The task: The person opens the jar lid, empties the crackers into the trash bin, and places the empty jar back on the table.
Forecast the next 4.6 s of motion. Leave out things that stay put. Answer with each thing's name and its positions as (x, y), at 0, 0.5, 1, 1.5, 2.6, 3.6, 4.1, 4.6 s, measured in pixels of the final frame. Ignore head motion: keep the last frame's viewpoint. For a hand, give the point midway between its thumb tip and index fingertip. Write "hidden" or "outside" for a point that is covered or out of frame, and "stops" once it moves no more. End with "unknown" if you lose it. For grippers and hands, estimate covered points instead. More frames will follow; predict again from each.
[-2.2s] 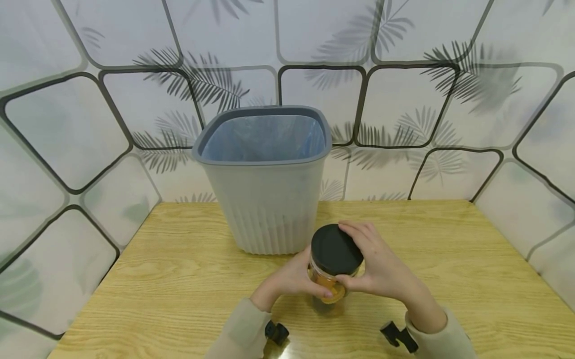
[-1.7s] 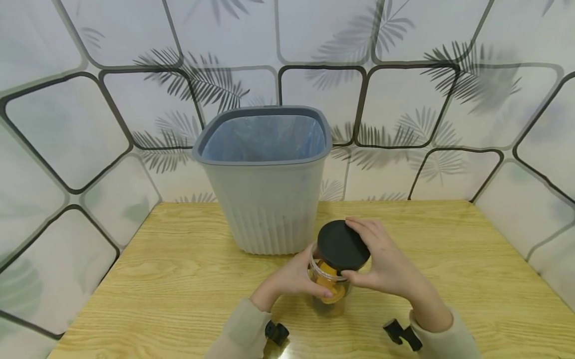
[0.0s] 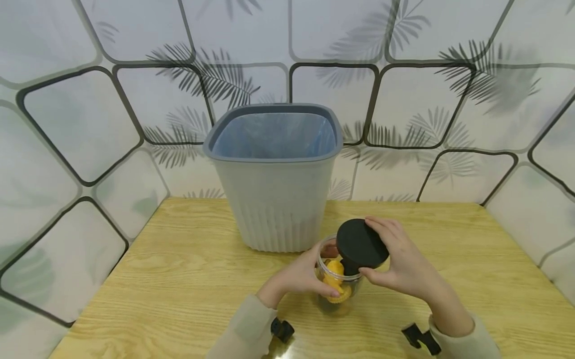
black round jar lid: (363, 243) (371, 241) (382, 242) (386, 243) (393, 245) (389, 250) (387, 253) (387, 257)
right hand: (362, 244) (371, 241) (381, 242) (385, 243) (392, 245) (387, 249) (385, 252) (384, 254)

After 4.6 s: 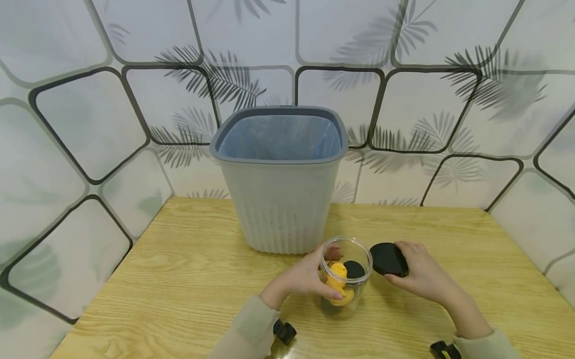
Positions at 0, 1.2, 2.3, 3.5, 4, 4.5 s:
black round jar lid: (391, 260) (392, 265) (393, 269) (392, 275) stops
right hand: (388, 258) (391, 264) (392, 269) (391, 277) (391, 278) (390, 262)

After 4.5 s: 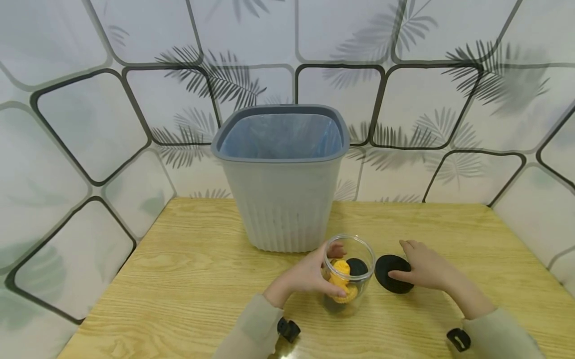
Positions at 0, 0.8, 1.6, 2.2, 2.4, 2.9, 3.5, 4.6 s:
right hand: (393, 259) (388, 225) (377, 200) (370, 179) (366, 166) (356, 148) (340, 142) (341, 140)

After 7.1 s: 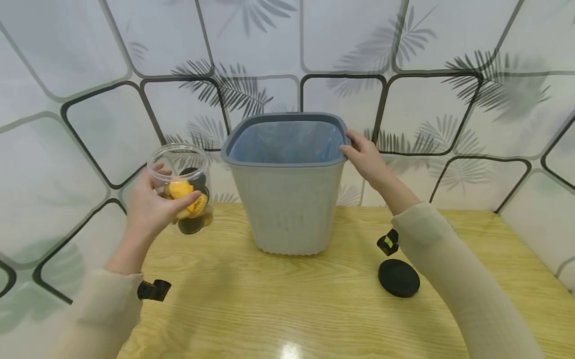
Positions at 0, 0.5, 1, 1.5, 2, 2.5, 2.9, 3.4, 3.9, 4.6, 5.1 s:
clear plastic jar: (183, 186) (184, 166) (197, 139) (201, 125) (215, 125) (220, 120) (226, 115) (241, 110) (239, 111) (235, 112) (229, 112)
yellow and dark crackers: (190, 199) (184, 177) (191, 146) (199, 131) (203, 127) (204, 119) (206, 109) (272, 144) hidden hidden hidden
left hand: (186, 185) (187, 167) (198, 136) (215, 123) (240, 123) (247, 125) (252, 123) (262, 130) unknown

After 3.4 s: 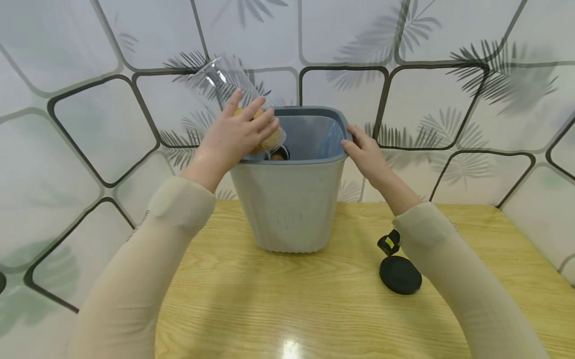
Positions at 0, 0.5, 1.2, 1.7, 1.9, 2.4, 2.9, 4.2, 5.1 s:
clear plastic jar: (237, 105) (235, 106) (231, 107) (225, 107) (224, 108) (222, 109) (218, 109) (195, 116) (197, 124)

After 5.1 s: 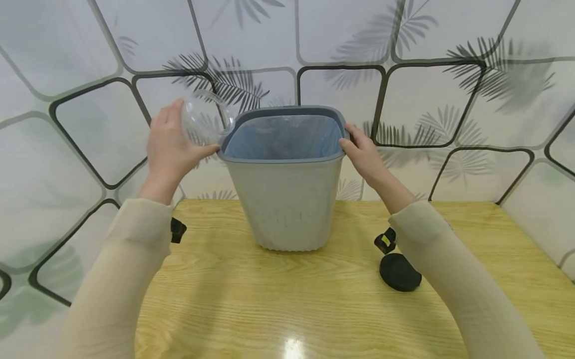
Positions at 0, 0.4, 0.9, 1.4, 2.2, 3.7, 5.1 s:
clear plastic jar: (196, 125) (194, 130) (193, 141) (191, 154) (196, 182) (200, 217) (209, 234)
left hand: (201, 122) (198, 124) (195, 133) (194, 146) (197, 177) (199, 206) (207, 223)

